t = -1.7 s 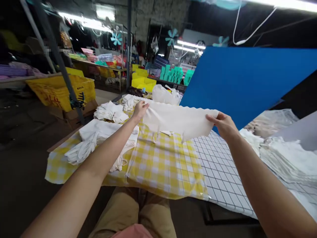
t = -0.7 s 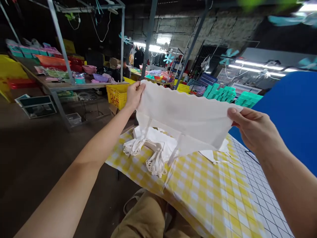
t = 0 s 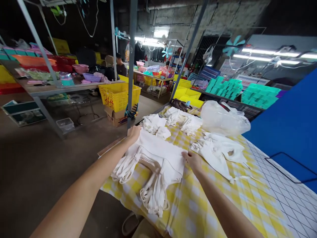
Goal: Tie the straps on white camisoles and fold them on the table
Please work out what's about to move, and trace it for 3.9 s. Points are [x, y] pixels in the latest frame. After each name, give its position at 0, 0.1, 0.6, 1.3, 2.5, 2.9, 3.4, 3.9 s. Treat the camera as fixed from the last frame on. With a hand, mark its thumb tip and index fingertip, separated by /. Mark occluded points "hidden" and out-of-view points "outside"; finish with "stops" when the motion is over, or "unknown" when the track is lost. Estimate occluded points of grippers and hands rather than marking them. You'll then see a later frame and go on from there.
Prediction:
white camisole: [158, 152] [158, 152] [154, 152] [148, 149] stops
white camisole: [216, 157] [216, 157] [216, 157] [216, 162] [252, 213] outside outside hidden
left hand: [141, 129]/[141, 131] [140, 130]/[139, 132] [146, 145]/[147, 140] [209, 182]/[202, 167] [209, 178]/[215, 180] [216, 191]/[221, 194] [236, 219]/[235, 216] unknown
right hand: [183, 153]/[186, 160] [182, 154]/[185, 159] [173, 170]/[169, 161] [220, 178]/[218, 182] [301, 222]/[287, 224] [275, 227]/[262, 220] [308, 224]/[303, 233] unknown

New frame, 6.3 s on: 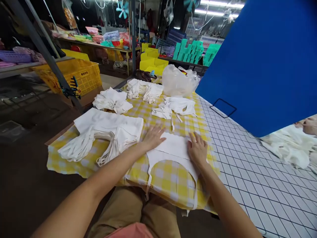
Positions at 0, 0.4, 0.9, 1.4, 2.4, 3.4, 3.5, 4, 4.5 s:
left hand: [163, 137]/[164, 128] [164, 145]/[163, 134] [201, 184]/[199, 166] [200, 188]/[198, 167] [200, 187]/[199, 168] [198, 187]/[198, 168] [198, 187]/[199, 168] [214, 182]/[210, 186] [202, 175]/[197, 178]
right hand: [190, 142]/[189, 135] [204, 156]/[203, 150] [189, 212]/[184, 210] [245, 228]/[235, 223] [207, 185]/[211, 193] [286, 197]/[278, 198] [280, 197]/[273, 199] [213, 184]/[213, 196] [206, 178]/[203, 181]

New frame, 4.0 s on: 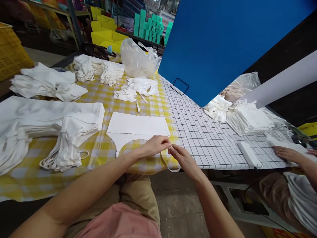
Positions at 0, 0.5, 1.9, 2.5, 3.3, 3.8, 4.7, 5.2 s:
left hand: [171, 145]/[169, 149] [163, 143]/[159, 147] [153, 132]/[155, 133] [151, 131]/[154, 133] [154, 134]/[155, 132] [152, 135]/[155, 136] [116, 153]/[124, 146] [114, 152]/[124, 145]
right hand: [170, 146]/[171, 155] [166, 144]/[165, 147] [156, 130]/[156, 132] [154, 129]/[152, 132] [156, 131]/[155, 133] [170, 159]/[171, 155] [105, 180]/[107, 181] [128, 185]/[132, 181]

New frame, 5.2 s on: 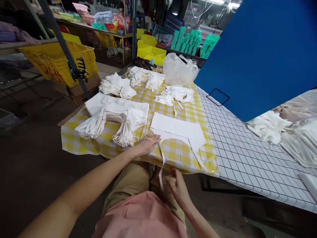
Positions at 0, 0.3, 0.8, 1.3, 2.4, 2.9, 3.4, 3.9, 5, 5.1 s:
white camisole: [177, 130] [177, 130] [178, 130] [178, 130] [186, 124] [192, 121] [185, 121] [179, 122] [183, 127] [183, 127]
left hand: [155, 143]/[162, 140] [155, 143]/[162, 140] [154, 144]/[162, 140] [154, 144]/[162, 140] [180, 131]/[184, 128] [192, 125]/[191, 129] [184, 124]/[182, 129] [172, 124]/[170, 128] [168, 127]/[168, 128] [168, 127]/[168, 128]
right hand: [167, 173]/[168, 171] [160, 150]/[162, 152] [166, 159]/[164, 166] [185, 188]/[177, 194] [203, 125]/[195, 123] [197, 129]/[188, 126] [187, 126]/[187, 121] [177, 124]/[174, 127] [172, 127]/[169, 128] [173, 127]/[169, 128]

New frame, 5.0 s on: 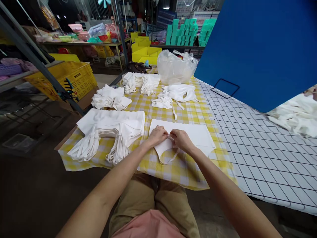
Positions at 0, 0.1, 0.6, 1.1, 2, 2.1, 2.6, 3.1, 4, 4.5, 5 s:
white camisole: [184, 134] [185, 133] [185, 133] [185, 133] [180, 137] [181, 137] [177, 135] [177, 134] [180, 131] [191, 107] [181, 155]
left hand: [167, 136]/[168, 136] [167, 135]/[168, 136] [167, 135]/[168, 137] [167, 135]/[167, 137] [161, 144]/[167, 139] [161, 140]/[165, 137] [153, 121]/[151, 119] [153, 118]/[152, 117] [155, 113]/[155, 117] [155, 95]/[156, 97] [145, 159]/[150, 162]
right hand: [173, 135]/[169, 136] [173, 135]/[169, 136] [173, 135]/[171, 136] [171, 133]/[168, 135] [168, 181]/[170, 172] [172, 184]/[171, 174] [203, 130]/[206, 129] [202, 129]/[205, 129] [208, 123]/[210, 126] [235, 105]/[234, 107] [221, 175]/[217, 174]

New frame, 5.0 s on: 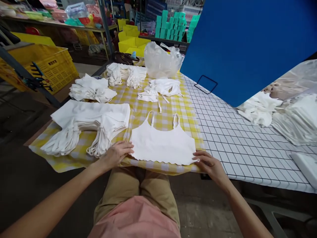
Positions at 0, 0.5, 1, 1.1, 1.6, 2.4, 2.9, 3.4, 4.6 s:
white camisole: [162, 145] [162, 145] [172, 126] [171, 119] [175, 134] [161, 133] [163, 131] [101, 124] [103, 115]
left hand: [129, 151]/[134, 153] [128, 154]/[131, 156] [127, 110]/[126, 114] [124, 99]/[123, 102] [112, 98]/[111, 102] [137, 116]/[138, 117] [138, 112]/[138, 115] outside [72, 100]/[70, 98]
right hand: [195, 159]/[193, 160] [196, 164]/[194, 164] [224, 118]/[222, 120] [231, 107]/[228, 111] [247, 113]/[242, 113] [187, 123]/[188, 127] [187, 122]/[191, 126] [163, 110]/[163, 108] [126, 104]/[127, 104]

